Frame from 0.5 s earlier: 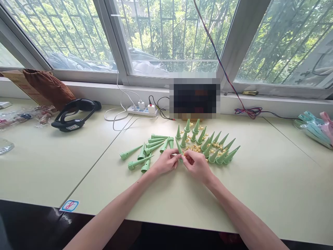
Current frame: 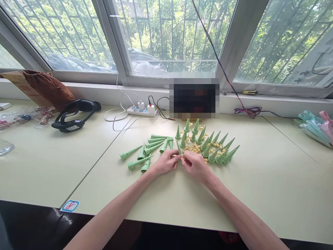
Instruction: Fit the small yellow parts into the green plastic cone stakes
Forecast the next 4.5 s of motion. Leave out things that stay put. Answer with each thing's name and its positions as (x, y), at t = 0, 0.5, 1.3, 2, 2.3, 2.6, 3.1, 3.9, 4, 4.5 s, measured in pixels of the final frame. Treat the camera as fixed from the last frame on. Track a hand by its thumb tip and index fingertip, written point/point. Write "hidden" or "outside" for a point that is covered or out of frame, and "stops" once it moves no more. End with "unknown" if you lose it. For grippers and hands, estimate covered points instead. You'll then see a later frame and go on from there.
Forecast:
green plastic cone stake: (181, 152) (180, 152) (178, 155) (176, 161) stops
small yellow plastic valve: hidden hidden hidden hidden hidden (192, 151) (192, 151) (185, 153) stops
left hand: (185, 156)/(186, 160) (185, 156)/(186, 160) (180, 154)/(180, 147) (177, 149)/(178, 148) (177, 149)/(180, 150) (177, 149)/(180, 149) (178, 148)/(179, 149) (184, 154)/(186, 151) (184, 154)/(185, 153) (183, 152)/(181, 154)
right hand: (184, 159)/(187, 165) (184, 159)/(187, 166) (192, 147)/(189, 152) (194, 150)/(190, 144) (195, 153)/(190, 145) (195, 153)/(190, 146) (195, 152)/(189, 147) (186, 151)/(183, 151) stops

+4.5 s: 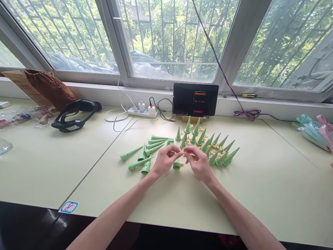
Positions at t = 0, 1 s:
small yellow plastic valve: (184, 153) (189, 148)
left hand: (184, 153)/(181, 155) (184, 160)/(183, 163)

